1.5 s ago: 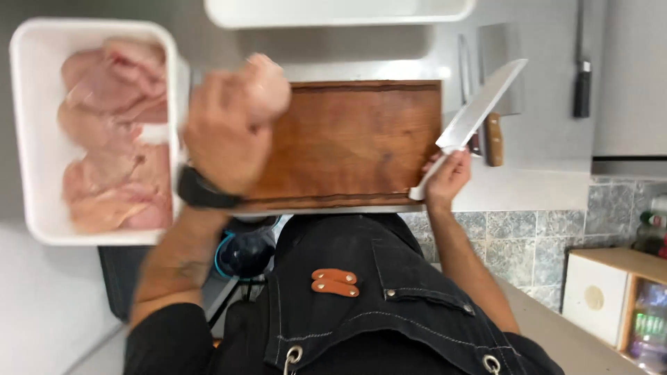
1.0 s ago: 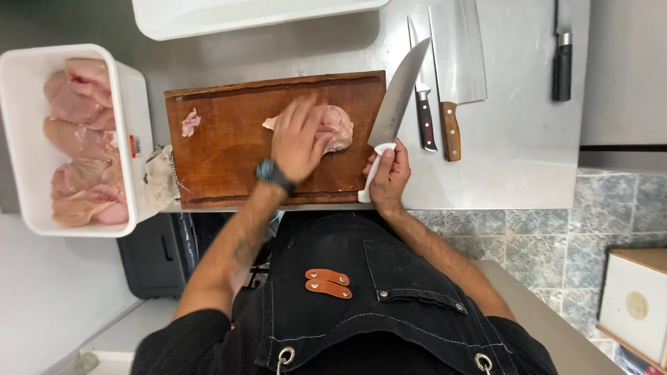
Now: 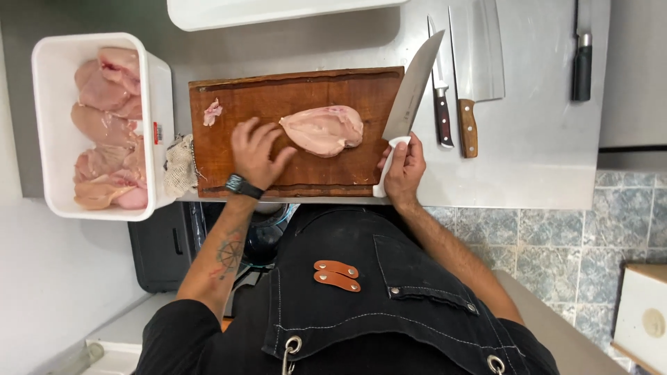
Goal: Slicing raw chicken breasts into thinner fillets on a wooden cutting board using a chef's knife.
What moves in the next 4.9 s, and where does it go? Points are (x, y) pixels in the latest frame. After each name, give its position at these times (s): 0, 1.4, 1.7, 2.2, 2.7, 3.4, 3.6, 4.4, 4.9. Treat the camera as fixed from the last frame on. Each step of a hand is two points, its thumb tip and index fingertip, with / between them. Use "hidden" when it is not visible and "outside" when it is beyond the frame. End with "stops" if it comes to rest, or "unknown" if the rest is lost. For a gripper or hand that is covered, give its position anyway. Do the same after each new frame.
white-handled chef's knife: (404, 109) (356, 125) (348, 119) (294, 141) (270, 128) (273, 153) (276, 160) (282, 198) (335, 200)
raw chicken breast: (323, 130) (316, 123) (301, 125) stops
pointed chicken tenderloin: hidden (285, 124) (229, 141) (229, 119) (240, 134) (236, 127) (239, 128) (245, 145) (240, 140)
left hand: (297, 150)/(285, 135) (273, 116)/(282, 115) (198, 136)/(202, 130) (239, 124)/(222, 112) (263, 175)/(244, 137) (268, 173)/(246, 126) (268, 173)/(246, 126) (246, 144)/(254, 141) (229, 143)/(230, 137)
right hand: (404, 146)/(401, 132) (352, 150)/(363, 123) (346, 148)/(356, 118) (302, 167)/(301, 139) (270, 147)/(275, 116) (279, 173)/(278, 142) (283, 180)/(281, 149) (293, 216)/(286, 183) (343, 225)/(344, 190)

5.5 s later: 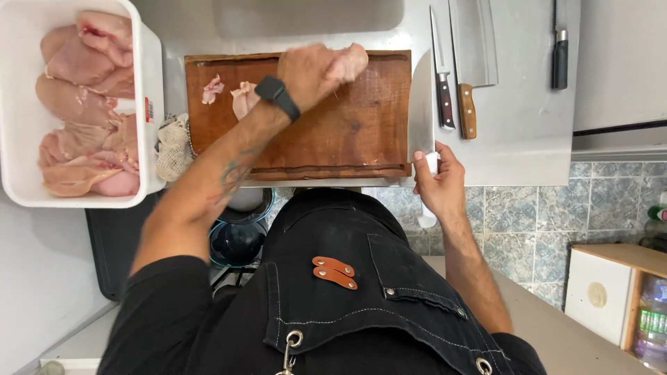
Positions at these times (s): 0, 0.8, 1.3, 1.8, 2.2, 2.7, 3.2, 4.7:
white-handled chef's knife: (422, 127) (349, 110) (375, 147) (396, 155) (359, 149) (335, 116) (341, 137) (388, 159)
raw chicken breast: (340, 66) (339, 112) (352, 112) (350, 115) (348, 111) (343, 111) (342, 112) (349, 113)
left hand: (342, 73)/(339, 66) (351, 126)/(309, 103) (354, 126)/(313, 98) (327, 143)/(326, 138) (326, 142)/(324, 138) (322, 150)/(322, 143) (320, 156)/(320, 144) (332, 139)/(330, 134)
right hand: (417, 153)/(421, 141) (363, 137)/(360, 107) (392, 161)/(377, 138) (421, 176)/(403, 153) (382, 170)/(368, 144) (352, 143)/(344, 115) (361, 159)/(349, 134) (412, 186)/(400, 158)

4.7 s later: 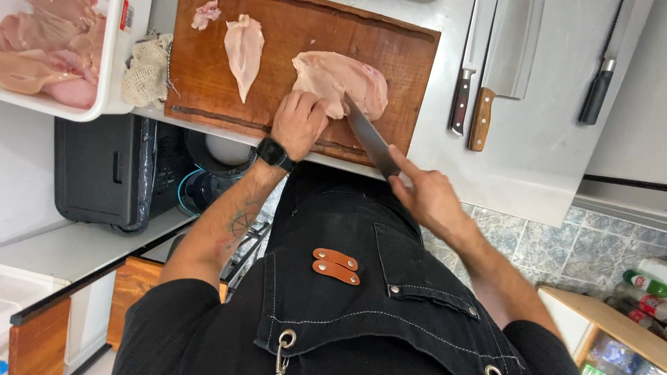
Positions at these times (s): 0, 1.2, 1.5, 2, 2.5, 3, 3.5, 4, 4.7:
white-handled chef's knife: (377, 149) (331, 107) (392, 136) (410, 86) (394, 64) (368, 100) (344, 141) (345, 184) (341, 94)
raw chicken breast: (349, 84) (347, 79) (347, 79) (367, 82) (360, 74) (367, 89) (363, 91) (364, 85) (363, 85)
thin chicken fillet: hidden outside (237, 42) stops
left hand: (325, 110)/(323, 104) outside (269, 118)/(284, 95) (368, 135)/(360, 81) (345, 154)/(365, 88) (343, 156)/(367, 89) (339, 156)/(366, 91) (344, 56)/(352, 55) (337, 45)/(325, 47)
right hand: (395, 185)/(391, 151) (339, 139)/(346, 103) (382, 162)/(393, 152) (392, 112)/(420, 86) (377, 94)/(404, 63) (352, 128)/(374, 94) (336, 163)/(350, 128) (344, 206)/(350, 173) (336, 118)/(355, 91)

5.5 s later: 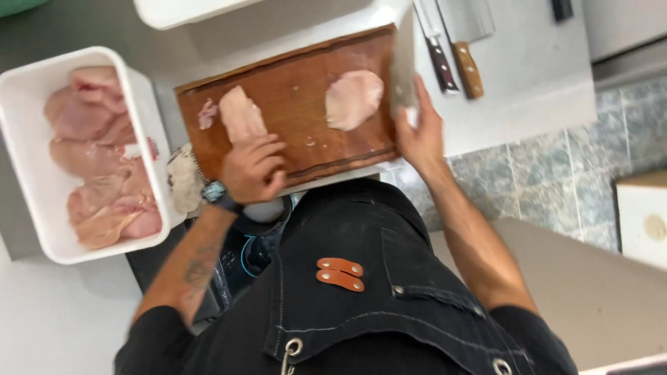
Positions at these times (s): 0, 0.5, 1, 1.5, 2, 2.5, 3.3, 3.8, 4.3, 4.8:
white-handled chef's knife: (403, 85) (380, 79) (378, 120) (378, 157) (395, 160) (357, 103) (359, 142) (353, 109) (400, 79) (415, 93)
raw chicken breast: (353, 99) (354, 98) (360, 101) (362, 100) (353, 104) (356, 105) (350, 108) (350, 108) (355, 108) (362, 115)
thin chicken fillet: hidden hidden hidden hidden hidden (326, 99) (303, 105) (240, 92) (242, 119) (242, 119)
left hand: (284, 171)/(283, 157) (376, 146)/(363, 89) (377, 147)/(366, 89) (371, 139)/(363, 86) (329, 88)/(334, 85) (331, 92)/(324, 87) (295, 95)/(286, 86) (250, 102)/(241, 93) (357, 117)/(354, 91) (364, 127)/(378, 87)
right hand: (398, 111)/(415, 74) (375, 106)/(388, 66) (376, 144)/(381, 105) (384, 175)/(380, 140) (402, 189)/(398, 154) (357, 126)/(364, 91) (369, 173)/(362, 137) (362, 138)/(363, 102) (392, 109)/(409, 70) (410, 119)/(427, 82)

